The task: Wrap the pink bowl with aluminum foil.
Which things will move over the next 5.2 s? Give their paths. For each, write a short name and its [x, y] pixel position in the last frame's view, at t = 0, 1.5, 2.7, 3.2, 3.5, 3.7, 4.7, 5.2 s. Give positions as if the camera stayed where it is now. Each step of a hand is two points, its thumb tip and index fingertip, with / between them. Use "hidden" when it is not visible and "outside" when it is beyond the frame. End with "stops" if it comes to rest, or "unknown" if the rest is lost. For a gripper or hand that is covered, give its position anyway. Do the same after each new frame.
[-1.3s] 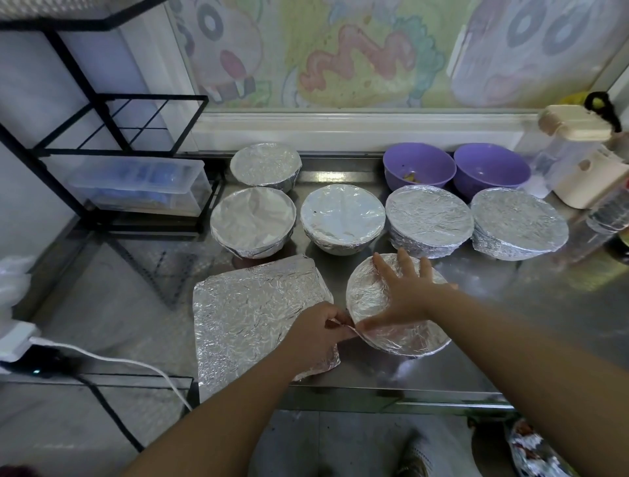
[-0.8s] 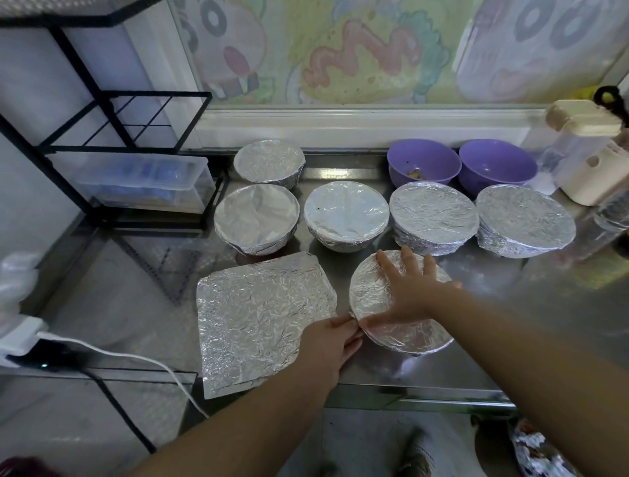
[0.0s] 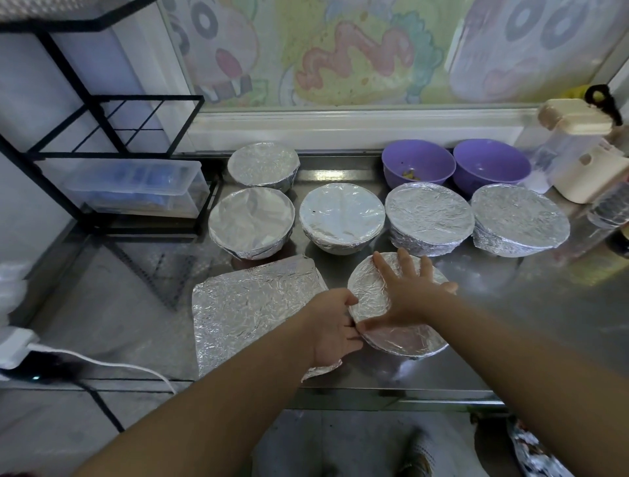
left hand: [355, 309]/[373, 317] [339, 285]/[356, 290] [348, 271]/[351, 274] [347, 266]/[353, 265] [323, 305]/[326, 294] [355, 338]/[359, 331] [350, 331]/[351, 318] [370, 347]/[372, 347]
right hand: [356, 334]/[376, 255] [349, 322]/[364, 245] [346, 322]/[363, 245] [341, 316]/[367, 245] [342, 322]/[357, 246] stops

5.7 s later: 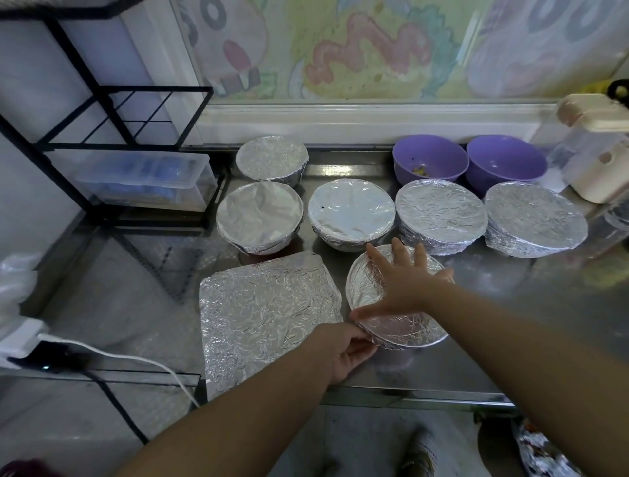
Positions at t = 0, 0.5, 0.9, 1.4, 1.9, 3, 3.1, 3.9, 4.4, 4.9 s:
foil-covered pink bowl: [397, 297] [397, 296] [398, 296] [399, 297] [410, 302] [410, 300] [409, 300] [406, 295] stops
left hand: [373, 344]/[376, 338] [353, 297]/[375, 310] [359, 290]/[384, 307] [346, 267]/[370, 297] [348, 262]/[368, 274] [352, 246]/[366, 247] [345, 261]/[352, 262] [351, 300]/[355, 297] [369, 334]/[373, 329] [366, 332]/[367, 317]
right hand: [350, 322]/[367, 246] [349, 321]/[369, 245] [349, 322]/[368, 246] [350, 316]/[374, 244] [363, 319]/[387, 242] [377, 305]/[410, 237] [372, 317]/[391, 236] [358, 308]/[384, 238] [360, 317]/[382, 244] [359, 319]/[384, 246]

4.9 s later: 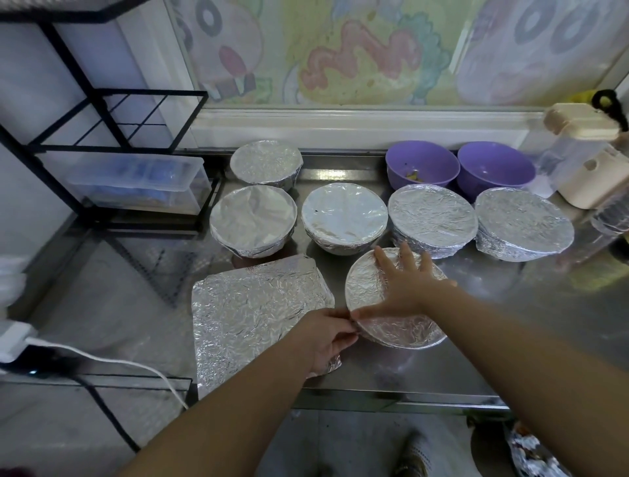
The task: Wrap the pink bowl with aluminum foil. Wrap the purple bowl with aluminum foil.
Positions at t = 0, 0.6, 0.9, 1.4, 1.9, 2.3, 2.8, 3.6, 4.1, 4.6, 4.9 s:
foil-covered pink bowl: [397, 298] [395, 298] [395, 297] [398, 304] [396, 305] [394, 301] [412, 240] [345, 151] [343, 168] stops
left hand: [358, 336]/[359, 320] [348, 321]/[355, 318] [351, 293]/[364, 305] [349, 294]/[366, 290] [350, 300]/[361, 297] [350, 310]/[364, 288] [358, 253]/[375, 230] [323, 156]/[320, 154] [322, 174]/[319, 172] [322, 177]/[318, 177] [327, 176]/[310, 165]
right hand: [352, 322]/[376, 250] [349, 319]/[378, 249] [347, 318]/[379, 249] [365, 293]/[410, 247] [387, 271]/[423, 263] [438, 294]/[424, 295] [464, 226]/[447, 219] [362, 122]/[365, 140] [359, 142]/[364, 153] [375, 153]/[380, 157] [399, 183]/[401, 182]

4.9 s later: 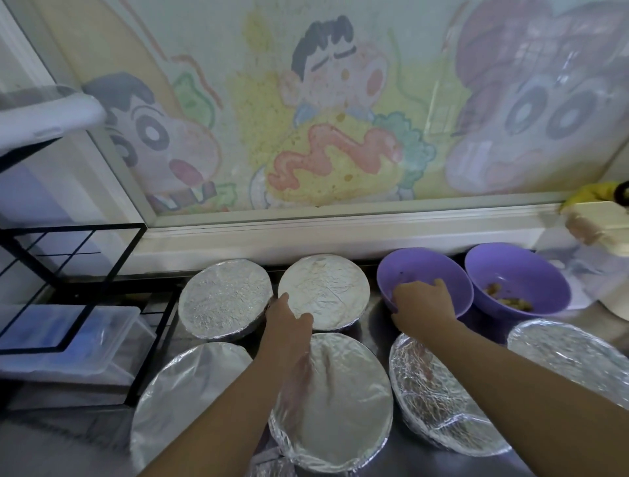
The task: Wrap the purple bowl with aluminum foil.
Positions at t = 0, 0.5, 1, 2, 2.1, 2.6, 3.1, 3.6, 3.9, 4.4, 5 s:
purple bowl with food pieces: [425, 282] [409, 248] outside outside outside outside outside hidden hidden hidden hidden
left hand: [305, 316]/[284, 295] [331, 281]/[321, 271] outside outside outside outside outside outside outside outside outside
right hand: [398, 308]/[401, 308] [416, 294]/[411, 295] outside outside outside outside outside outside outside outside outside

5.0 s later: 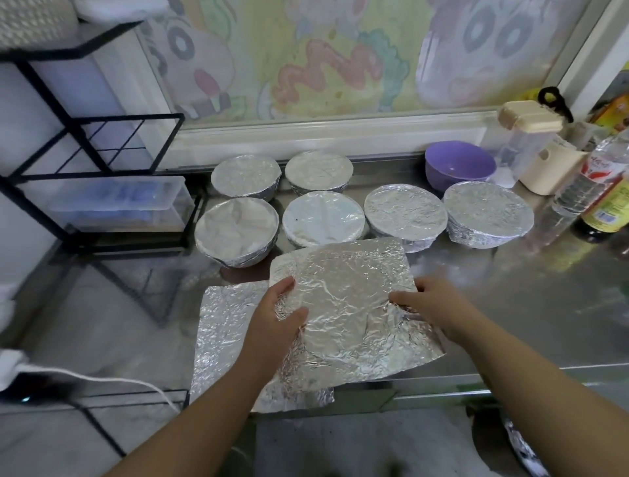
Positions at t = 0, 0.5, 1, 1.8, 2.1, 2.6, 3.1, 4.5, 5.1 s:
crinkled aluminum foil sheet: [352, 312] [341, 325] [337, 327] [341, 332] [340, 334] [340, 334] [337, 331] [343, 328] [345, 321]
left hand: [306, 309]/[293, 279] [289, 298]/[277, 277] [353, 371]/[332, 287] [355, 386]/[342, 291] [355, 386]/[340, 291] [356, 385]/[340, 292] [357, 384]/[342, 293] [311, 285]/[315, 272] [290, 271]/[326, 283]
right hand: [391, 300]/[394, 303] [399, 286]/[408, 273] [345, 307]/[357, 271] [349, 269]/[344, 263] [332, 273]/[326, 271] [344, 267]/[342, 271] [374, 283]/[377, 300] [309, 373]/[320, 275] [308, 372]/[319, 276]

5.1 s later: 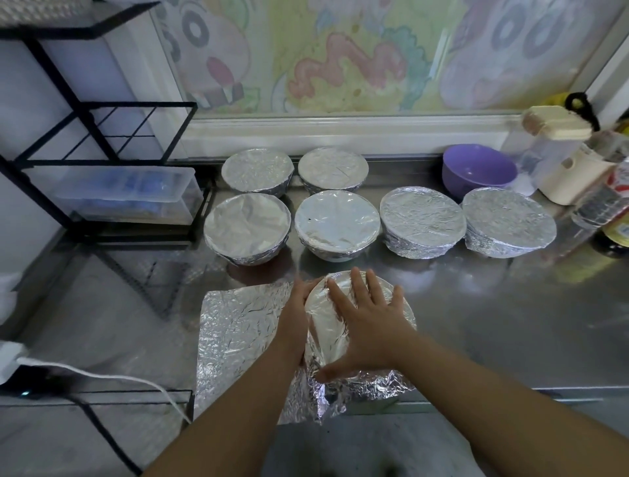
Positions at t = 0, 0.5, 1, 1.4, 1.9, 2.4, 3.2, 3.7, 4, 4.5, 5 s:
purple bowl with food pieces: hidden hidden hidden hidden hidden hidden [360, 334] [369, 316] [368, 316] [369, 315] [373, 322]
crinkled aluminum foil sheet: [359, 329] [358, 331] [358, 328] [368, 328] [362, 329] [363, 331] [360, 332] [368, 312] [368, 312] [369, 312] [373, 319]
left hand: [303, 274]/[339, 288] [300, 309]/[312, 293] [298, 308]/[321, 302] [347, 303]/[344, 280] [352, 307]/[345, 281] [349, 307]/[343, 283] [380, 388]/[363, 332] [315, 322]/[310, 289] [321, 295]/[317, 277] [322, 286]/[323, 273] [325, 281]/[334, 294]
right hand: [318, 379]/[331, 279] [320, 377]/[332, 279] [320, 379]/[331, 279] [343, 321]/[371, 288] [409, 327]/[407, 310] [390, 280]/[405, 259] [331, 298]/[340, 268] [368, 289]/[397, 263] [372, 289]/[393, 268] [372, 288]/[394, 264] [362, 265]/[374, 285]

